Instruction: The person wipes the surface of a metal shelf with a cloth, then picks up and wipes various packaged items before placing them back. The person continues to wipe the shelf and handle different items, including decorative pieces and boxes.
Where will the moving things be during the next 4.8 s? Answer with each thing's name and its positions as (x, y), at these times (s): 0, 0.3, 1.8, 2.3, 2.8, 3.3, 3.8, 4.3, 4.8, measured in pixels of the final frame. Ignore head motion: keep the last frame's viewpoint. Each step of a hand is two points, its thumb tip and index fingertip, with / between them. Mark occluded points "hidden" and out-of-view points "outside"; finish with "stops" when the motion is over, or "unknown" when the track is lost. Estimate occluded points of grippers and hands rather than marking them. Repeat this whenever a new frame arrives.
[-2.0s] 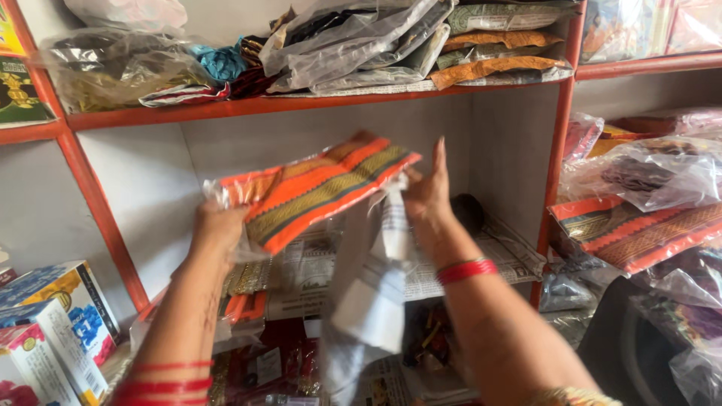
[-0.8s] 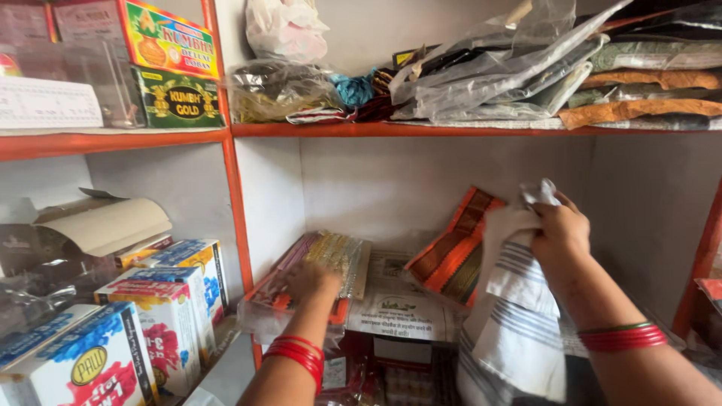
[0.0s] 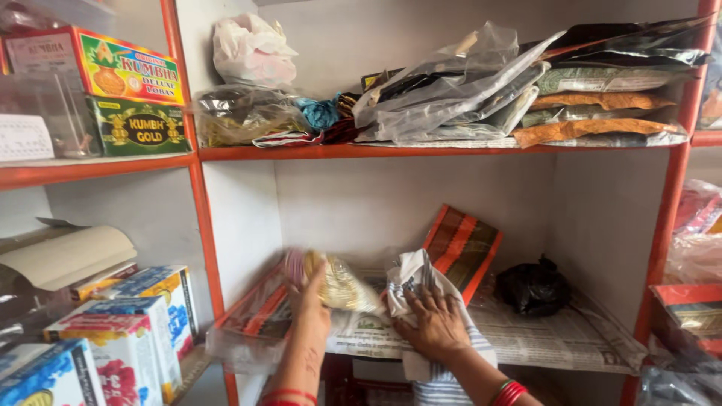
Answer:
white cloth with grey stripes: (434, 316) (443, 325) outside (452, 334) (544, 308) (440, 319) (439, 315) (441, 316) (453, 333)
bundle of gold and silver lace trims: (336, 284) (349, 288) (461, 297) (352, 275) (449, 281) (460, 283) stops
orange striped fabric border packet: (259, 307) (259, 307) (259, 307) (259, 307) (259, 307) (259, 307) (259, 307) (287, 299) (288, 280)
left hand: (329, 273)/(307, 265) (358, 297)/(331, 285) (396, 328)/(397, 293) (322, 307)/(322, 289) (425, 271)/(411, 255) (264, 315)/(226, 309) (258, 330)/(256, 335) (269, 294)/(253, 310) (302, 258)/(299, 255)
right hand: (396, 322)/(408, 287) (403, 321)/(410, 296) (446, 227)/(417, 233) (486, 251)/(470, 247) (545, 268)/(545, 258) (458, 302)/(456, 279) (457, 297)/(455, 280) stops

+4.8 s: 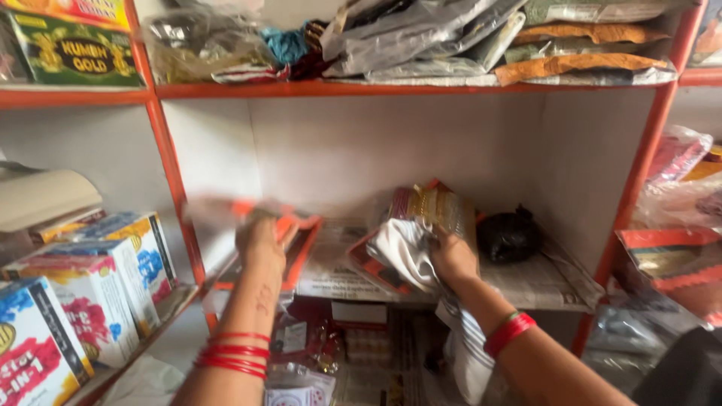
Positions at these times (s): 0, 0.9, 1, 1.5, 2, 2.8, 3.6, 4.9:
white cloth with grey stripes: (429, 276) (440, 298) (434, 316) (376, 304) (494, 306) (488, 252) (445, 286) (383, 276)
orange striped fabric border packet: (259, 226) (394, 135) (394, 115) (418, 203) (445, 198) (409, 226) stops
orange striped packet with SAGAR label: (288, 265) (288, 265) (288, 265) (288, 265) (288, 265) (288, 265) (274, 235) (407, 126)
left hand: (274, 204)/(272, 202) (359, 160)/(363, 129) (353, 147)/(359, 115) (370, 194)/(371, 171) (325, 214)/(327, 202) (369, 242)/(344, 231) (280, 232)/(280, 238) (368, 127)/(371, 96)
right hand: (435, 241)/(436, 225) (442, 182)/(445, 166) (433, 207)/(433, 194) (410, 210)/(415, 197) (566, 149)/(556, 156) (529, 130)/(520, 143) (420, 240)/(436, 219) (372, 202)/(376, 182)

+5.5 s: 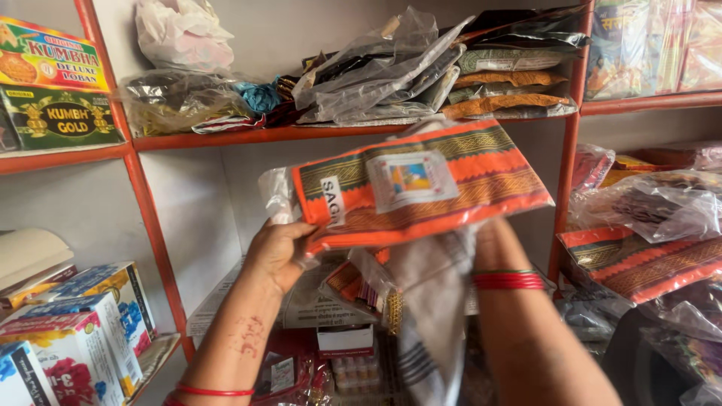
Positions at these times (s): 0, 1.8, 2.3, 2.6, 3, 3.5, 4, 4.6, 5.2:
white cloth with grey stripes: (431, 304) (298, 295) (260, 289) (254, 291) (269, 308) (285, 297) (294, 292) (279, 290) (354, 279)
orange striped packet with SAGAR label: (415, 186) (452, 248) stops
left hand: (309, 223)/(310, 204) (269, 336)/(245, 329) unknown
right hand: (456, 145)/(457, 143) (275, 270)/(289, 259) (248, 264)/(245, 257) (230, 282)/(218, 274) (257, 276)/(245, 273) (283, 243)/(276, 245) (300, 218)/(302, 207) (259, 277)/(269, 263) (361, 225)/(356, 228)

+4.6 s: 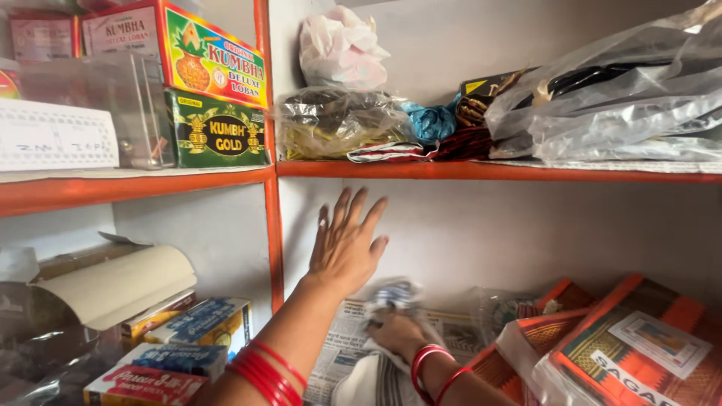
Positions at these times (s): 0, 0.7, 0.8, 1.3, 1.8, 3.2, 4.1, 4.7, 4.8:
white cloth with grey stripes: (386, 350) (539, 390) (681, 396) outside outside (712, 393) outside outside outside
orange striped fabric border packet: (541, 333) (541, 333) (541, 333) (541, 333) (541, 333) (541, 333) (611, 364) (675, 359) (646, 348)
orange striped packet with SAGAR label: (643, 350) (643, 350) (643, 350) (600, 350) (499, 301) (354, 337) (336, 352) stops
left hand: (384, 241)/(381, 200) (479, 249)/(472, 241) (498, 263)/(505, 257) (593, 345)/(579, 332) (501, 286)/(504, 269) (345, 339)/(342, 337) (565, 330)/(536, 324) (670, 340)/(642, 311) (665, 331)/(632, 293)
right hand: (366, 328)/(376, 311) (541, 303)/(523, 302) (701, 272)/(651, 278) (711, 297)/outside (607, 266)/(621, 235) (557, 329)/(550, 304) (680, 339)/(665, 298) outside (714, 335)/outside

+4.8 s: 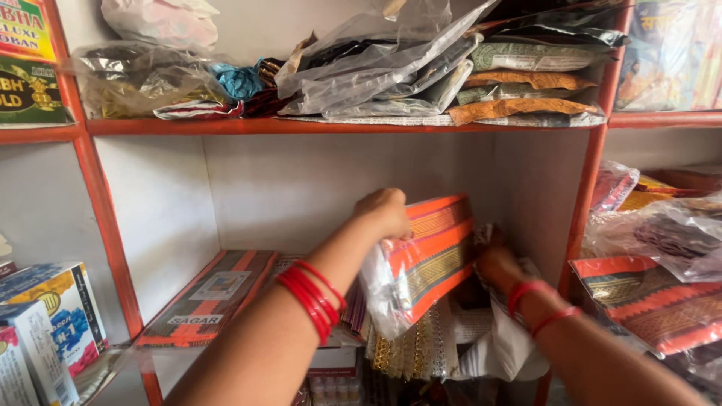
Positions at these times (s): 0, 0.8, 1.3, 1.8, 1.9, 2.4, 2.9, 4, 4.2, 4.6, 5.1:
white cloth with grey stripes: (505, 327) (498, 279) stops
orange striped fabric border packet: (423, 257) (324, 228) (270, 237) (210, 224) (209, 223) (334, 234) (410, 260) (399, 296) stops
orange striped fabric border packet: hidden hidden hidden hidden hidden hidden hidden (193, 262) (186, 296) (180, 294) (177, 294)
left hand: (407, 239)/(396, 217) (284, 200)/(275, 188) (234, 234)/(240, 209) (163, 222)/(190, 198) (180, 232)/(191, 205) (311, 245)/(280, 243) (378, 248)/(371, 249) (169, 257)/(165, 233) (185, 291)/(186, 274) (209, 325)/(199, 318) (364, 402)/(354, 396)
right hand: (475, 244)/(493, 220) (452, 211)/(437, 211) (383, 188)/(380, 177) (336, 154)/(322, 159) (328, 154)/(319, 158) (389, 176)/(382, 188) (442, 208)/(438, 214) (251, 236)/(260, 225) (243, 285)/(245, 279) (249, 279)/(250, 266) (382, 231)/(371, 221)

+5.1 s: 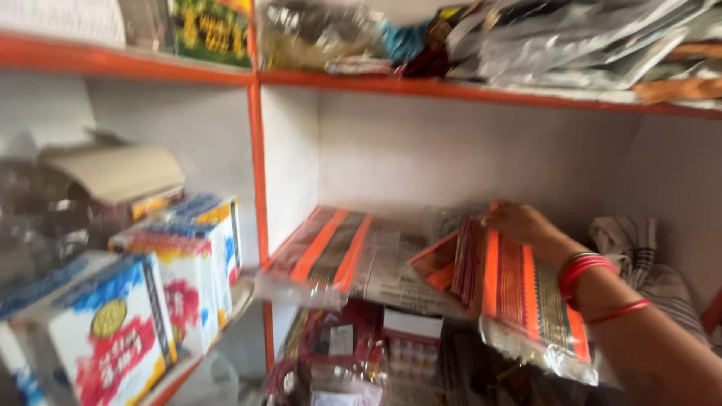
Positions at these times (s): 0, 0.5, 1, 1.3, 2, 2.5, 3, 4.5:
bundle of gold and silver lace trims: (468, 262) (468, 262) (468, 262) (468, 262) (468, 262) (468, 262) (468, 262) (536, 317)
orange striped fabric border packet: (530, 295) (523, 294) (558, 297) (538, 265) (494, 200) (356, 222) (319, 264) (340, 281)
left hand: (533, 401)/(510, 394) (557, 357)/(527, 340) (502, 268)/(494, 240) (495, 238)/(494, 226) (414, 173)/(415, 160) (321, 211)/(318, 184) (318, 277)/(317, 269) (536, 320)/(493, 260)
right hand: (487, 233)/(474, 222) (512, 269)/(530, 252) (521, 267)/(544, 256) (526, 256)/(534, 263) (487, 199)/(476, 185) (382, 215)/(385, 198) (336, 279)/(336, 276) (535, 285)/(557, 291)

